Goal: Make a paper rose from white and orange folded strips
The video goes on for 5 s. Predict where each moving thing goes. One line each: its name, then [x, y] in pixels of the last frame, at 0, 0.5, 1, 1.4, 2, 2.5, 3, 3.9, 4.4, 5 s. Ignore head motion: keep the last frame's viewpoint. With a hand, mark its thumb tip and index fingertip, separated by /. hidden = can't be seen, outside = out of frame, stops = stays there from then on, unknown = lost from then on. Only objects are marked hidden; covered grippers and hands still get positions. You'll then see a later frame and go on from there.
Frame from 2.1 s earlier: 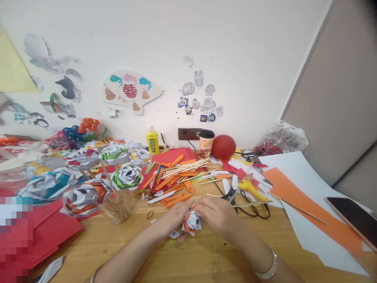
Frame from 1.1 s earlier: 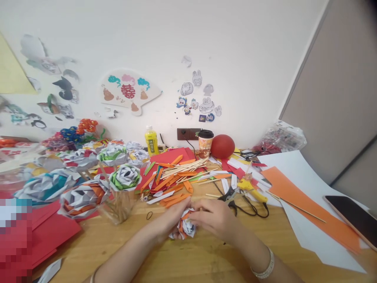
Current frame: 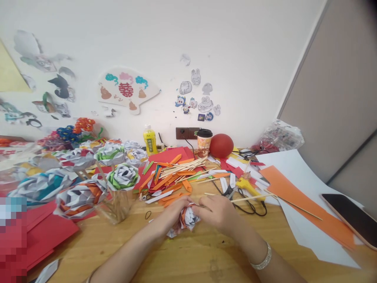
wooden skewer: [234, 200] [232, 203] [232, 202] [233, 203] [231, 204] [232, 205] [233, 203] [233, 206] [243, 205] [230, 195]
left hand: [191, 205]/[196, 207] [195, 198]/[198, 207] [194, 196]/[197, 207] [194, 198]/[197, 208] [195, 198]/[197, 207] [194, 199]/[195, 207] [195, 199]/[198, 206] [194, 199]/[196, 208] [193, 196]/[198, 206] [195, 199]/[198, 214]
right hand: [197, 209]/[196, 209] [195, 211]/[193, 211] [198, 210]/[193, 208] [196, 210]/[193, 209] [195, 209]/[192, 207] [196, 209]/[192, 211] [197, 208]/[193, 211] [195, 206]/[193, 206] [205, 192]/[204, 195] [199, 212]/[195, 212]

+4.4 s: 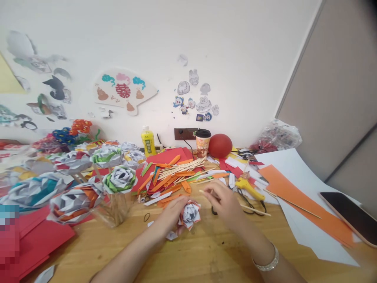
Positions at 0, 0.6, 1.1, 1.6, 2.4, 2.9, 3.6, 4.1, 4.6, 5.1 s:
white and orange paper rose: [190, 214] [189, 217] [190, 220] [189, 219] [190, 217] [186, 223] [189, 227] [191, 219] [191, 211] [192, 210]
wooden skewer: [242, 206] [229, 196] [230, 203] [230, 202] [233, 206] [227, 202] [228, 205] [232, 201] [235, 201] [237, 202]
left hand: [191, 198]/[197, 207] [193, 200]/[196, 215] [194, 198]/[192, 220] [192, 198]/[192, 220] [193, 196]/[192, 218] [189, 199]/[196, 217] [192, 208]/[195, 220] [191, 203]/[196, 221] [192, 197]/[198, 203] [192, 198]/[198, 202]
right hand: [204, 193]/[203, 196] [198, 214]/[194, 214] [195, 214]/[193, 214] [196, 210]/[193, 211] [195, 210]/[194, 205] [193, 216]/[189, 217] [192, 219]/[192, 221] [197, 209]/[199, 214] [199, 202]/[196, 205] [202, 203]/[196, 204]

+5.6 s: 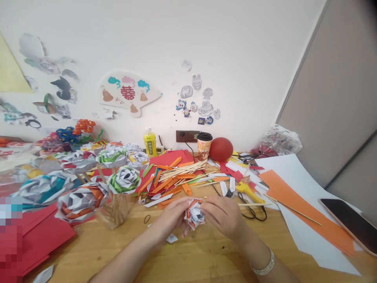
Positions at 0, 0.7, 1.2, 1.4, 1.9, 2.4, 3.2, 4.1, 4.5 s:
white and orange paper rose: [194, 214] [194, 213] [195, 213] [192, 211] [195, 222] [190, 214] [190, 213] [190, 218] [190, 217]
wooden skewer: [239, 204] [238, 203] [239, 207] [244, 205] [209, 204] [234, 199] [232, 199] [235, 206] [235, 207]
left hand: [193, 201]/[199, 205] [195, 200]/[198, 202] [196, 202]/[199, 202] [192, 198]/[197, 204] [198, 207]/[201, 216] [192, 197]/[196, 212] [192, 199]/[199, 208] [193, 203]/[197, 217] [194, 202]/[196, 218]
right hand: [205, 210]/[202, 208] [202, 204]/[199, 206] [201, 204]/[199, 205] [205, 201]/[203, 201] [197, 211]/[199, 211] [200, 208]/[194, 208] [198, 211]/[194, 210] [200, 215]/[195, 214] [199, 214]/[195, 211]

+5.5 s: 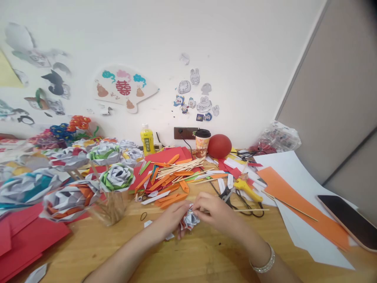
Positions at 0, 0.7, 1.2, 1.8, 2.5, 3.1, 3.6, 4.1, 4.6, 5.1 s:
white and orange paper rose: [190, 218] [186, 211] [187, 218] [186, 221] [186, 216] [186, 220] [184, 215] [185, 206] [188, 217] [189, 218]
wooden skewer: [236, 210] [227, 195] [225, 193] [229, 203] [229, 203] [230, 206] [239, 207] [231, 197] stops
left hand: [194, 206]/[196, 214] [187, 196]/[193, 209] [192, 203]/[194, 216] [193, 207]/[194, 220] [188, 205]/[189, 218] [190, 208]/[192, 219] [187, 201]/[192, 216] [184, 194]/[190, 201] [191, 201]/[193, 211] [191, 203]/[193, 213]
right hand: [195, 212]/[194, 217] [196, 211]/[192, 212] [193, 216]/[193, 217] [192, 219]/[192, 222] [193, 213]/[191, 213] [193, 216]/[192, 217] [202, 197]/[199, 197] [199, 201]/[193, 200] [193, 213]/[190, 213] [194, 213]/[194, 215]

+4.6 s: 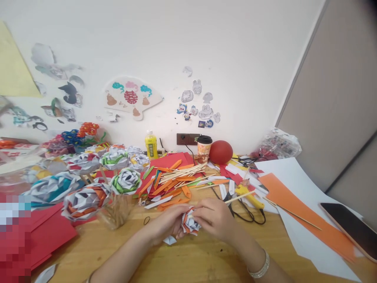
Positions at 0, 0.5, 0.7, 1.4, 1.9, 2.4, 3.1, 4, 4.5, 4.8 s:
white and orange paper rose: [190, 222] [191, 222] [192, 225] [192, 227] [191, 223] [190, 226] [190, 224] [192, 203] [192, 197] [193, 198]
wooden skewer: [229, 201] [230, 200] [231, 205] [230, 202] [233, 207] [234, 210] [233, 210] [243, 213] [240, 228] [240, 227]
left hand: [193, 206]/[196, 216] [193, 208]/[195, 217] [194, 210]/[198, 220] [195, 212]/[200, 224] [194, 210]/[198, 222] [194, 211]/[199, 221] unknown
right hand: [195, 217]/[192, 218] [196, 217]/[196, 220] [197, 218]/[196, 221] [198, 222]/[197, 225] [197, 218]/[197, 220] [198, 221]/[198, 224] [196, 219]/[196, 220] [207, 198]/[205, 201] [201, 205]/[198, 201] [202, 205]/[198, 203]

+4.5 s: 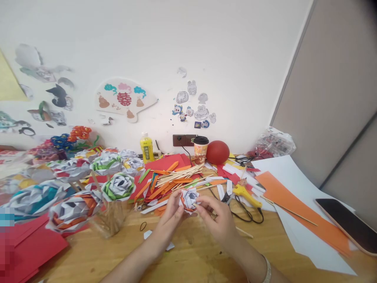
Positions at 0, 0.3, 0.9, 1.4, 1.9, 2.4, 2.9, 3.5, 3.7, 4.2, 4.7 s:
white and orange paper rose: [190, 200] [190, 201] [191, 203] [191, 202] [189, 200] [187, 198] [187, 204] [190, 205] [189, 205] [188, 208] [186, 214]
wooden skewer: [239, 230] [239, 229] [246, 238] [242, 224] [237, 210] [239, 209] [232, 204] [234, 208] [233, 208] [235, 211] [232, 205]
left hand: [183, 204]/[185, 191] [184, 205]/[186, 193] [186, 206]/[186, 194] [186, 205]/[186, 194] [185, 204]/[185, 193] [179, 199]/[183, 188] [179, 201]/[185, 192] [183, 202]/[189, 194] [183, 202]/[189, 194] [185, 200]/[192, 203] [185, 201]/[190, 209]
right hand: [199, 207]/[195, 204] [200, 208]/[195, 206] [199, 204]/[196, 204] [201, 205]/[197, 207] [202, 207]/[194, 204] [209, 209]/[200, 202] [202, 209]/[194, 207] [202, 211]/[195, 213] [201, 212]/[197, 215] [201, 223]/[194, 219] [200, 214]/[191, 214]

